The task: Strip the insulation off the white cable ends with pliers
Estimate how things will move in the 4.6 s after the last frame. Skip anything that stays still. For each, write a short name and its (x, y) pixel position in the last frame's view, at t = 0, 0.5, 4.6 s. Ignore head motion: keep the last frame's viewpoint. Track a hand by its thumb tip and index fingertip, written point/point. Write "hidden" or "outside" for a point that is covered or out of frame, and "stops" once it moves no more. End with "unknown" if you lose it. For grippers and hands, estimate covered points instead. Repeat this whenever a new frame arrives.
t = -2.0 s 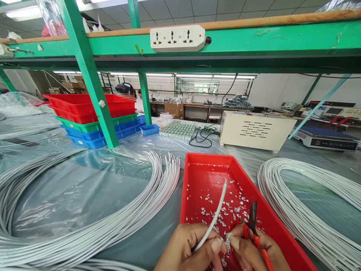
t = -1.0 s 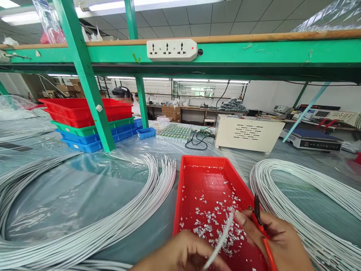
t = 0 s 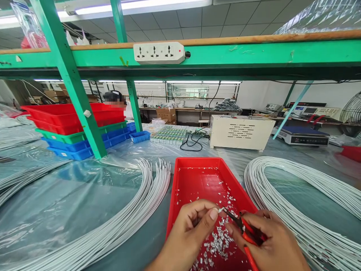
red-handled pliers: (245, 230) (244, 235) (251, 237)
left hand: (221, 208)/(222, 225) (223, 216)/(227, 233) (219, 215)/(223, 231)
right hand: (228, 222)/(246, 243) (228, 227)/(252, 251) (230, 223)/(235, 233)

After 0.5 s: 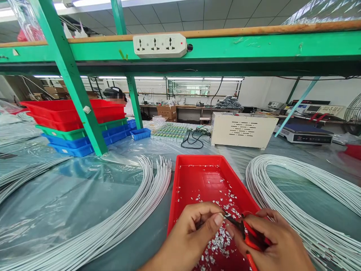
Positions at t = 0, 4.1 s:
red-handled pliers: (246, 233) (254, 236)
right hand: (230, 225)/(254, 249) (232, 222)/(237, 231)

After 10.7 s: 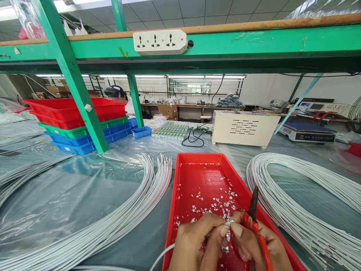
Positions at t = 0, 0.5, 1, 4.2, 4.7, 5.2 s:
red-handled pliers: hidden hidden (249, 235) hidden hidden (254, 222)
single white cable: (221, 226) (225, 223) (213, 211) (213, 224) (215, 225) (219, 227)
left hand: (225, 228)/(234, 235) (228, 218)/(235, 238) (220, 207)/(224, 226) (227, 225)/(228, 230) (225, 222)/(229, 230) (233, 229)/(240, 233)

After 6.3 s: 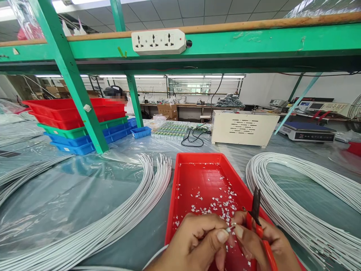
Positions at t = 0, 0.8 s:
single white cable: (225, 232) (220, 224)
left hand: (228, 227)/(233, 250) (230, 225)/(231, 235)
right hand: (227, 228)/(233, 227) (237, 211)/(235, 211)

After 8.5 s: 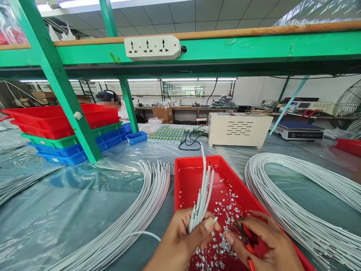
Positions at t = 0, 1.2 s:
red-handled pliers: (246, 240) (246, 248)
small bunch of white cables: (199, 211) (208, 221)
left hand: (216, 219)/(217, 238) (223, 236)/(225, 270)
right hand: (229, 233)/(244, 249) (229, 240)/(255, 264)

